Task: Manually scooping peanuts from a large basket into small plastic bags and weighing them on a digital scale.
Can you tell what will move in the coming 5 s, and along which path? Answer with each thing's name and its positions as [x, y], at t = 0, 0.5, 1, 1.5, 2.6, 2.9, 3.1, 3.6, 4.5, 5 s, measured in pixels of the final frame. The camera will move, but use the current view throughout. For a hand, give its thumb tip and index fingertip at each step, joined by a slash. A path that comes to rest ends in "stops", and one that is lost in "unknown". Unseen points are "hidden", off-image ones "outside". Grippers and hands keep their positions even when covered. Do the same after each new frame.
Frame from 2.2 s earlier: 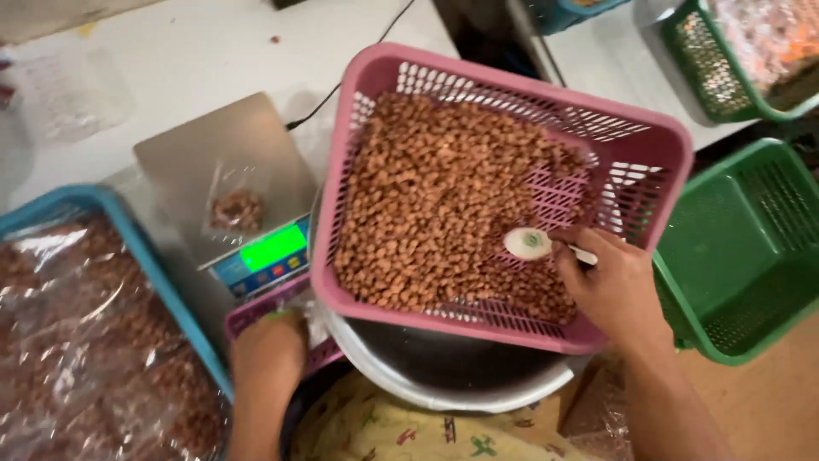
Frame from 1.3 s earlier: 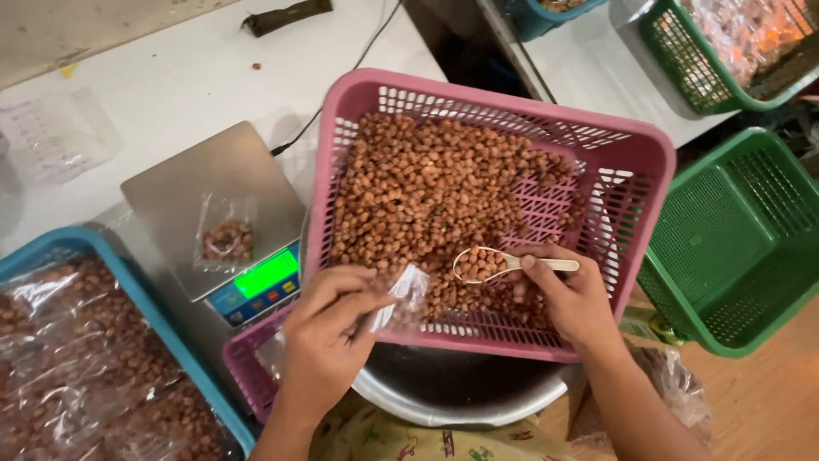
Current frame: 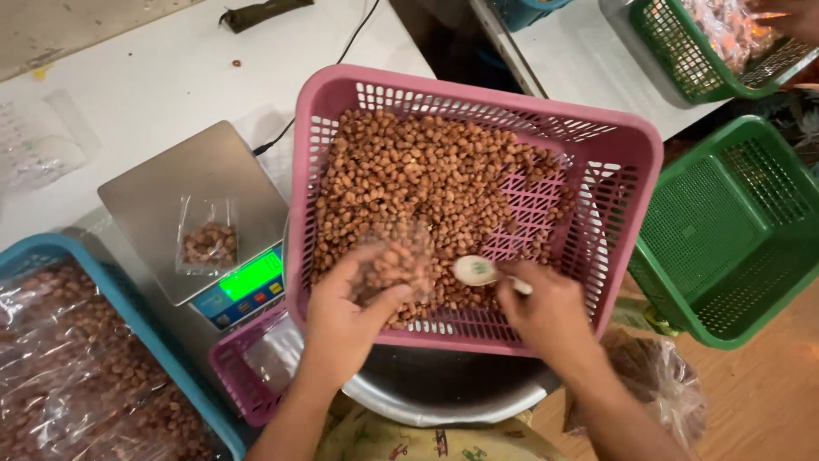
white plastic spoon: [490, 274] [492, 267] [473, 275] [500, 267] [515, 263] [484, 268] [464, 274] [477, 272] [546, 248] [529, 255]
small clear peanut bag: [207, 238] [207, 238] [207, 238] [207, 238] [207, 238] [136, 208] [156, 235] [373, 284] [411, 307] [200, 212]
small clear peanut bag: [397, 264] [388, 290] [392, 284] [412, 287] [196, 209] [167, 261] stops
left hand: [407, 291]/[393, 250] [404, 318]/[395, 281] [407, 307]/[394, 254] [421, 313]/[417, 266] [212, 186]/[194, 221] [173, 199]/[165, 188] [181, 239]/[107, 212] [388, 321]/[357, 237] [404, 295]/[417, 287] [220, 199]/[206, 190]
right hand: [507, 279]/[497, 268] [508, 263]/[495, 260] [485, 275]/[476, 265] [515, 270]/[503, 257] [533, 265]/[528, 254] [501, 272]/[499, 262] [481, 275]/[470, 263] [491, 273]/[483, 266] [571, 255]/[565, 243] [538, 252]/[538, 251]

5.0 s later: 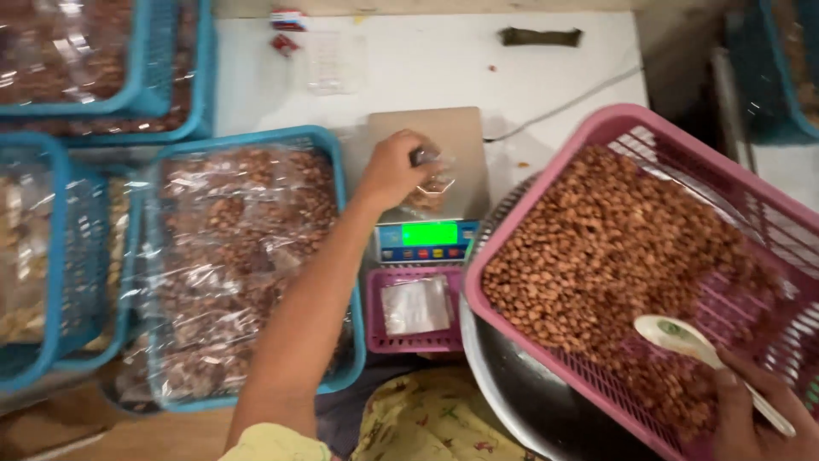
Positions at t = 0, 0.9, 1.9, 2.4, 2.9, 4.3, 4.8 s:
white plastic spoon: [706, 356] [622, 342] [739, 357] [688, 336] [680, 333] [638, 345] [648, 333]
small clear peanut bag: [431, 169] [427, 191] stops
small clear peanut bag: [425, 197] [501, 276] [564, 321] [236, 155] [164, 193] hidden hidden
small clear peanut bag: hidden hidden hidden hidden hidden [442, 291] [535, 295]
left hand: [444, 166]/[437, 154] [516, 308]/[498, 214] [560, 318]/[565, 313] [217, 139]/[165, 102] [138, 208]/[140, 168] [447, 248]/[458, 268] [524, 309]/[523, 300]
right hand: [724, 358]/[718, 358] [638, 347]/[631, 337] [769, 385]/[765, 365] [712, 373]/[705, 337] [688, 322]/[689, 299] [639, 342]/[634, 340] [667, 335]/[648, 326]

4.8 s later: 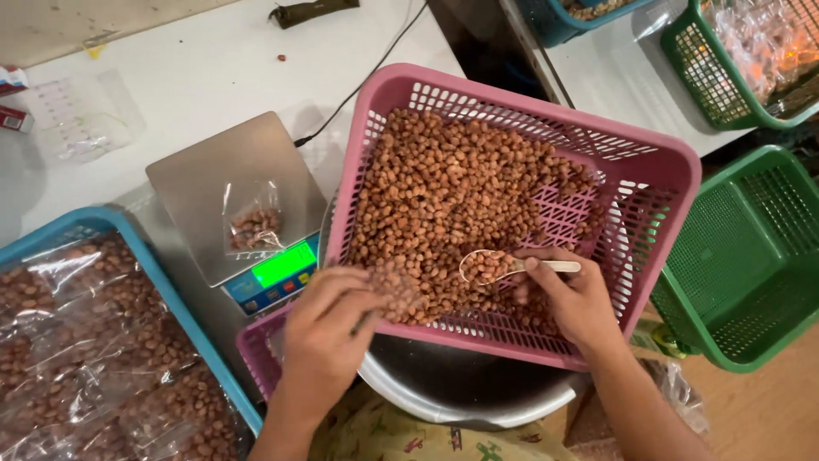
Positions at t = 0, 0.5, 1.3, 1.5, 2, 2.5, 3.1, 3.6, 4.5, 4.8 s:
white plastic spoon: [514, 266] [581, 274] [617, 262] [600, 260] [571, 258] [548, 266] [541, 266] [546, 272] [520, 280] [560, 281]
small clear peanut bag: [253, 222] [253, 222] [253, 222] [253, 222] [253, 222] [99, 233] outside hidden hidden hidden
small clear peanut bag: [394, 289] [471, 286] [490, 278] [472, 277] [248, 198] [234, 225] stops
small clear peanut bag: hidden hidden hidden hidden hidden hidden hidden hidden [413, 288] [453, 285]
left hand: [390, 307]/[382, 302] [464, 276]/[458, 271] [507, 301]/[484, 292] [498, 299]/[497, 286] [251, 169]/[246, 194] [91, 215]/[91, 211] outside [295, 329]/[295, 323] [392, 297]/[400, 283] [447, 273]/[443, 279]
right hand: [528, 262]/[513, 259] [595, 267]/[583, 257] [636, 277]/[632, 271] [617, 272]/[613, 264] [589, 258]/[588, 250] [561, 264]/[559, 257] [559, 266]/[556, 260] [562, 274]/[563, 267] [536, 274]/[520, 275] [577, 276]/[560, 271]

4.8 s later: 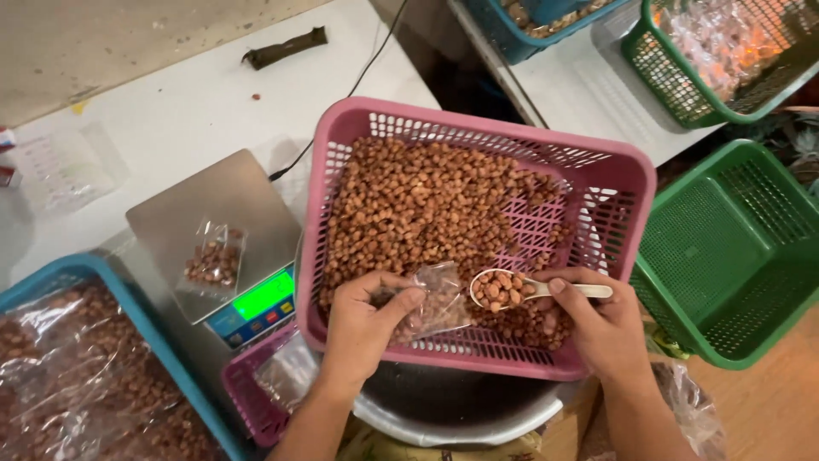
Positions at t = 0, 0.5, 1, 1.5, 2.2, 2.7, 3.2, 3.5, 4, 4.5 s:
white plastic spoon: [535, 289] [517, 283] [544, 265] [524, 274] [489, 306] [503, 336] [502, 336] [504, 342] [506, 341] [502, 325]
small clear peanut bag: [215, 257] [215, 257] [215, 257] [215, 257] [416, 307] [454, 319] [457, 320] [457, 322] stops
small clear peanut bag: [433, 302] [467, 296] [429, 298] [221, 223] [210, 262] stops
left hand: [422, 291]/[419, 296] [481, 317]/[464, 307] [417, 294]/[432, 283] [215, 212]/[222, 223] [429, 323]/[416, 261] [453, 312]/[454, 271] [444, 332]/[448, 266] [447, 320]/[464, 278] [457, 312]/[469, 287] [462, 299]/[472, 292]
right hand: [550, 283]/[535, 280] [530, 307]/[518, 297] [567, 277]/[563, 264] [539, 272]/[535, 266] [500, 321]/[494, 290] [490, 334]/[464, 311] [488, 333]/[462, 316] [486, 337]/[461, 318] [486, 337]/[464, 313] [488, 327]/[474, 290]

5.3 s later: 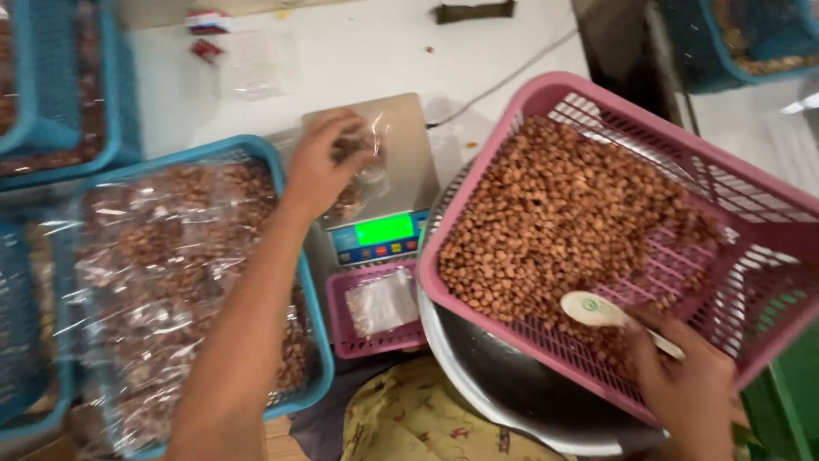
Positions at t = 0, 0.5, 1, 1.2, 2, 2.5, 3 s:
white plastic spoon: [617, 319] [590, 331] [604, 352] [605, 355] [607, 356] [613, 350] [607, 327]
small clear peanut bag: [362, 143] [535, 286] [559, 310] [560, 314] [570, 326] [567, 342] [361, 173]
left hand: [369, 152]/[364, 124] [548, 315]/[542, 237] [575, 329]/[583, 286] [578, 330]/[583, 289] [568, 319]/[591, 304] [573, 295]/[578, 332] [372, 157]/[342, 176]
right hand: [635, 328]/[637, 310] [596, 345]/[591, 306] [598, 351]/[584, 319] [597, 351]/[581, 323] [598, 351]/[583, 314] [599, 350]/[604, 297] [623, 336]/[625, 305]

